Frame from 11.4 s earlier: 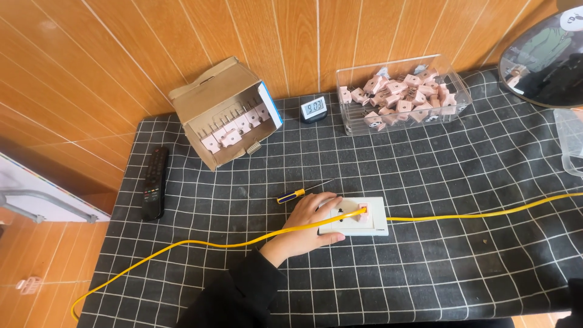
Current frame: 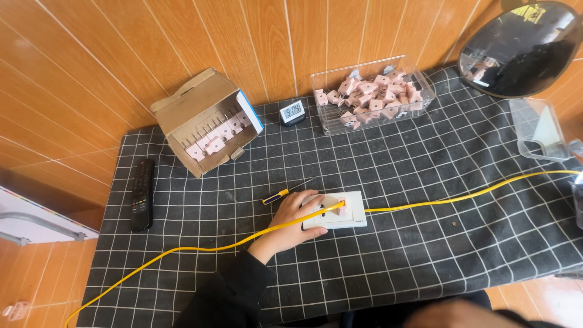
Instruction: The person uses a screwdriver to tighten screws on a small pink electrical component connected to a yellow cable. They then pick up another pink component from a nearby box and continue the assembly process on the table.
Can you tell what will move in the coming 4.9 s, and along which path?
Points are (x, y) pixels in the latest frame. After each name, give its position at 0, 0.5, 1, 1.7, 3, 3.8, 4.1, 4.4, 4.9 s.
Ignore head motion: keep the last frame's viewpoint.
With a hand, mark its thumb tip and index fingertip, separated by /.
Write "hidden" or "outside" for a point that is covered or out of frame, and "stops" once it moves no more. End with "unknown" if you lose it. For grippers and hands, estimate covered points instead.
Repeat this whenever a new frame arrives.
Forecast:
white power socket box: (335, 210) (325, 204) (316, 204) (419, 162) (453, 162) stops
yellow-handled screwdriver: (284, 192) (284, 192) (284, 192) (284, 192) (284, 192) (281, 182) (289, 187) (298, 184) (299, 189)
long yellow cable: (191, 249) (191, 249) (191, 249) (178, 230) (189, 233) (193, 235) (193, 237) (199, 239) (200, 241)
pink plug body shell: (343, 207) (343, 207) (329, 198) (306, 181) (326, 176) (332, 175) (330, 179) (342, 167) (340, 170)
left hand: (325, 230)/(326, 195) (320, 225)/(325, 202) (335, 224)/(343, 202) (311, 203)/(307, 182) (328, 222)/(322, 183) (277, 185)/(280, 175) (296, 191)/(295, 180) (295, 195)/(298, 179) (299, 197)/(300, 188)
right hand: outside/(469, 325) (332, 229)/(329, 180) (329, 227)/(317, 190) (408, 180)/(435, 171) (331, 171)/(326, 178) (335, 170)/(328, 166) (334, 174)/(326, 169) (349, 160)/(336, 156) (350, 164)/(335, 159)

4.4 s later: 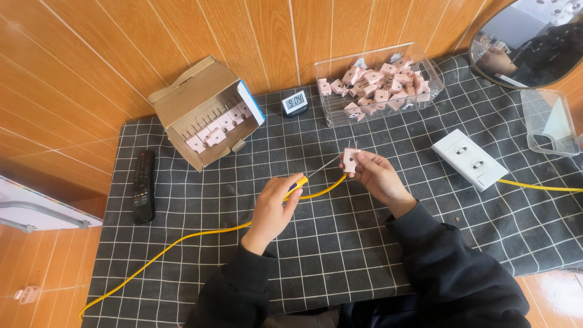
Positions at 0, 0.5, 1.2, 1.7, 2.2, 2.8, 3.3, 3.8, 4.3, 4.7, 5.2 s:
pink plug body shell: (350, 161) (347, 165) (343, 175) (341, 174) (342, 174) (341, 179) stops
left hand: (300, 190)/(303, 173) (304, 192)/(305, 184) (289, 185)/(298, 185) (291, 180)/(297, 187) (298, 189)/(297, 171) (295, 183)/(297, 186) (295, 184)/(299, 190) (300, 189)/(302, 176) (297, 187)/(301, 181) (299, 187)/(301, 180) (294, 185)/(299, 190)
right hand: (357, 153)/(343, 149) (357, 158)/(342, 152) (343, 173)/(339, 160) (338, 171)/(335, 158) (339, 174)/(336, 162) (337, 180)/(335, 168) stops

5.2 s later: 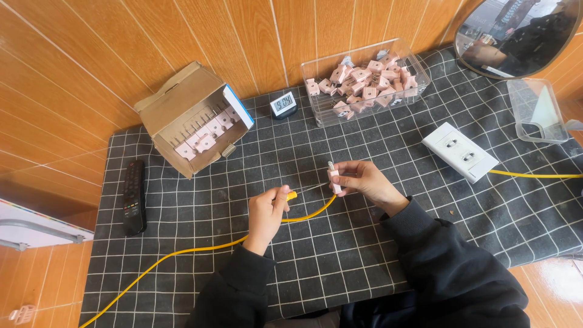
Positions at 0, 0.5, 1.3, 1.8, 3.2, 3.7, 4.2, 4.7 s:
yellow-handled screwdriver: (294, 194) (295, 191) (295, 191) (284, 187) (320, 218) (320, 220) (294, 192) (294, 194)
pink plug body shell: (334, 180) (335, 181) (335, 181) (335, 180) (366, 161) stops
pink plug cover shell: hidden hidden hidden (341, 174) (374, 164) (381, 164) stops
left hand: (286, 189)/(292, 193) (295, 193)/(293, 179) (292, 194)/(293, 178) (273, 182)/(279, 179) (310, 217)/(315, 205) (312, 217)/(316, 205) (293, 196)/(293, 187) (292, 198)/(292, 190)
right hand: (330, 181)/(329, 170) (330, 184)/(330, 172) (331, 183)/(333, 172) (329, 179)/(334, 169) (364, 164)/(369, 148) (334, 166)/(329, 170) (338, 170)/(331, 167) (335, 173)/(331, 171)

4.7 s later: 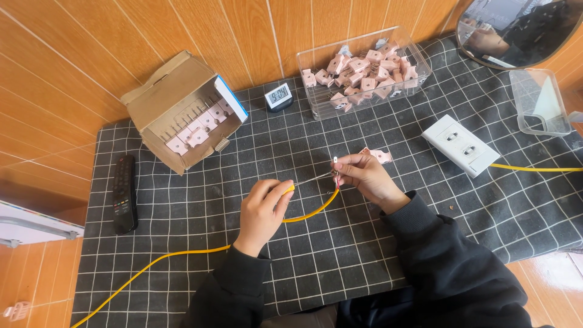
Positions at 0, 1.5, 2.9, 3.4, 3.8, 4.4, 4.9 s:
yellow-handled screwdriver: (292, 188) (300, 198) (309, 217) (306, 214) (304, 213) (292, 232) (295, 230)
long yellow cable: (188, 252) (188, 252) (175, 237) stops
pink plug body shell: (366, 153) (366, 153) (366, 153) (365, 156) (351, 157) (323, 199) (323, 201)
small metal plug prong: (335, 166) (336, 162) (319, 203) stops
left hand: (291, 191)/(291, 184) (308, 204)/(296, 193) (308, 205)/(316, 200) (308, 203)/(313, 197) stops
right hand: (334, 166)/(330, 164) (334, 162)/(331, 160) (319, 202)/(313, 196) (379, 174)/(366, 154) (343, 161)/(345, 147) (311, 207)/(318, 215) (311, 209)/(321, 217)

